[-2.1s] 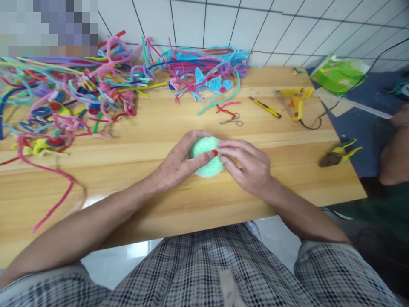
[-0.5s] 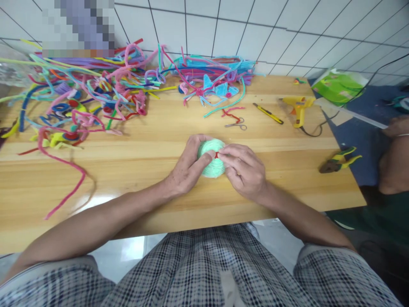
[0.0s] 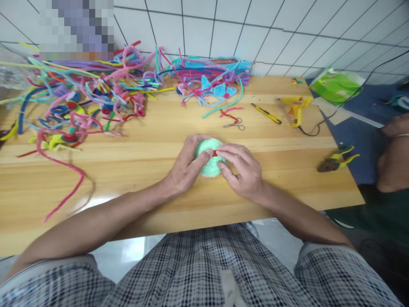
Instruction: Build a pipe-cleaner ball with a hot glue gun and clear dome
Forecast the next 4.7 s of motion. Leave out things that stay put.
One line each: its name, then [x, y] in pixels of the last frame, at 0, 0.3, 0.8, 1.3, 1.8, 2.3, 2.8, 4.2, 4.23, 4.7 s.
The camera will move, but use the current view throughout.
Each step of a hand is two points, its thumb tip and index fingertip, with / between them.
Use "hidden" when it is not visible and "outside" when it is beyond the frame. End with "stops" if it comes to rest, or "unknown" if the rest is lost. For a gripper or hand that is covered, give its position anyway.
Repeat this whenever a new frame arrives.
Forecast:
mint-green pipe-cleaner ball with clear dome: [210, 158] [211, 157] [209, 158] [210, 162] [210, 159] [209, 162] [209, 154] [205, 157] [205, 157] [214, 137]
left hand: [210, 150]/[211, 143] [209, 150]/[209, 142] [213, 153]/[209, 143] [214, 158]/[212, 146] [216, 158]/[211, 143] [215, 164]/[214, 146] [212, 158]/[211, 141] [208, 158]/[201, 140] [208, 158]/[201, 140] [216, 136]/[213, 121]
right hand: [219, 164]/[212, 154] [218, 163]/[217, 147] [215, 166]/[215, 149] [202, 181]/[211, 140] [201, 178]/[213, 136] [200, 183]/[214, 140] [206, 182]/[220, 135] [197, 179]/[205, 135] [196, 178]/[204, 135] [213, 145]/[213, 117]

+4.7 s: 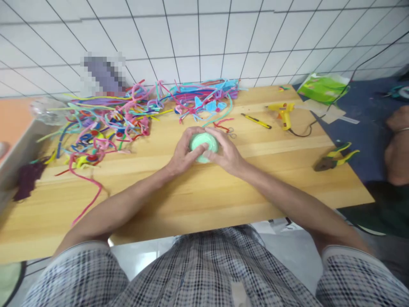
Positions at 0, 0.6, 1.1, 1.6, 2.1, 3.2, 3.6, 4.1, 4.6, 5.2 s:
left hand: [206, 145]/[204, 133] [203, 143]/[205, 133] [204, 146]/[207, 134] [183, 126]/[191, 132] [193, 130]/[193, 134] [199, 148]/[205, 140] [200, 152]/[207, 139] [202, 147]/[207, 138] [203, 142]/[205, 134] [204, 143]/[205, 134]
right hand: [203, 154]/[203, 130] [205, 145]/[207, 135] [205, 146]/[208, 136] [204, 145]/[208, 135] [204, 147]/[207, 135] [204, 143]/[207, 133] [205, 141]/[206, 132] [202, 141]/[207, 133] [204, 142]/[206, 134] [205, 141]/[207, 134]

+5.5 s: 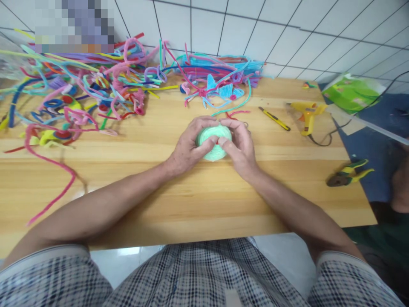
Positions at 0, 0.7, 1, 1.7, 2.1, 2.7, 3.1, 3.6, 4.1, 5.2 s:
mint-green pipe-cleaner ball with clear dome: [214, 142] [214, 142] [214, 141] [215, 140] [213, 138] [206, 138] [204, 139] [210, 145] [210, 145] [188, 122]
left hand: [218, 140]/[219, 127] [216, 137]/[220, 126] [220, 138]/[219, 127] [222, 156]/[224, 121] [221, 162]/[217, 109] [221, 143]/[209, 120] [188, 110]/[206, 124] [210, 127]/[215, 132] [209, 123]/[215, 127] [175, 100]/[186, 105]
right hand: [220, 136]/[220, 125] [216, 141]/[221, 127] [211, 153]/[221, 124] [199, 158]/[220, 119] [200, 156]/[219, 119] [192, 159]/[218, 117] [197, 171]/[216, 120] [200, 168]/[219, 125] [203, 169]/[222, 122] [202, 194]/[194, 179]

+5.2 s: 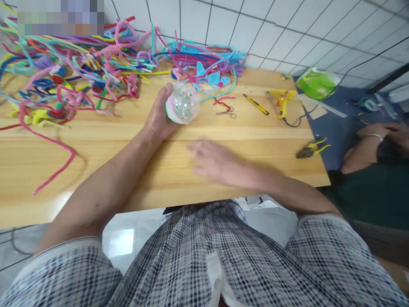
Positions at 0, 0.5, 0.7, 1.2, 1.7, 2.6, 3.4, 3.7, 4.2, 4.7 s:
mint-green pipe-cleaner ball with clear dome: [183, 103] [187, 109] [186, 109] [187, 109] [190, 112] [206, 108] [198, 111] [201, 110] [203, 114] [207, 118]
left hand: [170, 82]/[181, 87] [176, 84]/[187, 93] [175, 83]/[186, 92] [174, 85]/[184, 93] [179, 89]/[187, 97] [208, 131]/[191, 86] [205, 121]/[195, 94] [197, 119]/[188, 87] [209, 129]/[196, 98] [208, 140]/[199, 99]
right hand: [197, 168]/[190, 156] [256, 132]/[251, 128] [231, 130]/[231, 127] [240, 134]/[245, 118] [212, 140]/[218, 105] [218, 106]/[208, 99] [210, 107]/[201, 103] [209, 105]/[204, 102] [218, 95]/[216, 87] [212, 128]/[212, 106]

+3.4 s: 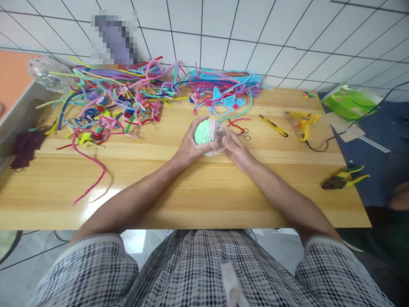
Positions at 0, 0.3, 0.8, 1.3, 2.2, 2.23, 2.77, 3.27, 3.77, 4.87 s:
mint-green pipe-cleaner ball with clear dome: [210, 136] [213, 136] [215, 138] [219, 143] [220, 142] [219, 142] [218, 141] [220, 143] [220, 144] [225, 142]
left hand: [216, 148]/[208, 119] [208, 146]/[203, 113] [221, 154]/[210, 122] [219, 164]/[212, 124] [217, 161]/[211, 125] [217, 161]/[211, 125] [218, 158]/[213, 124] [212, 143]/[216, 127] [222, 163]/[218, 127] [228, 163]/[225, 125]
right hand: [221, 136]/[214, 127] [221, 134]/[216, 127] [230, 126]/[229, 114] [223, 154]/[224, 130] [223, 157]/[226, 131] [223, 157]/[226, 131] [224, 156]/[228, 131] [224, 156]/[228, 130] [248, 133]/[242, 122] unknown

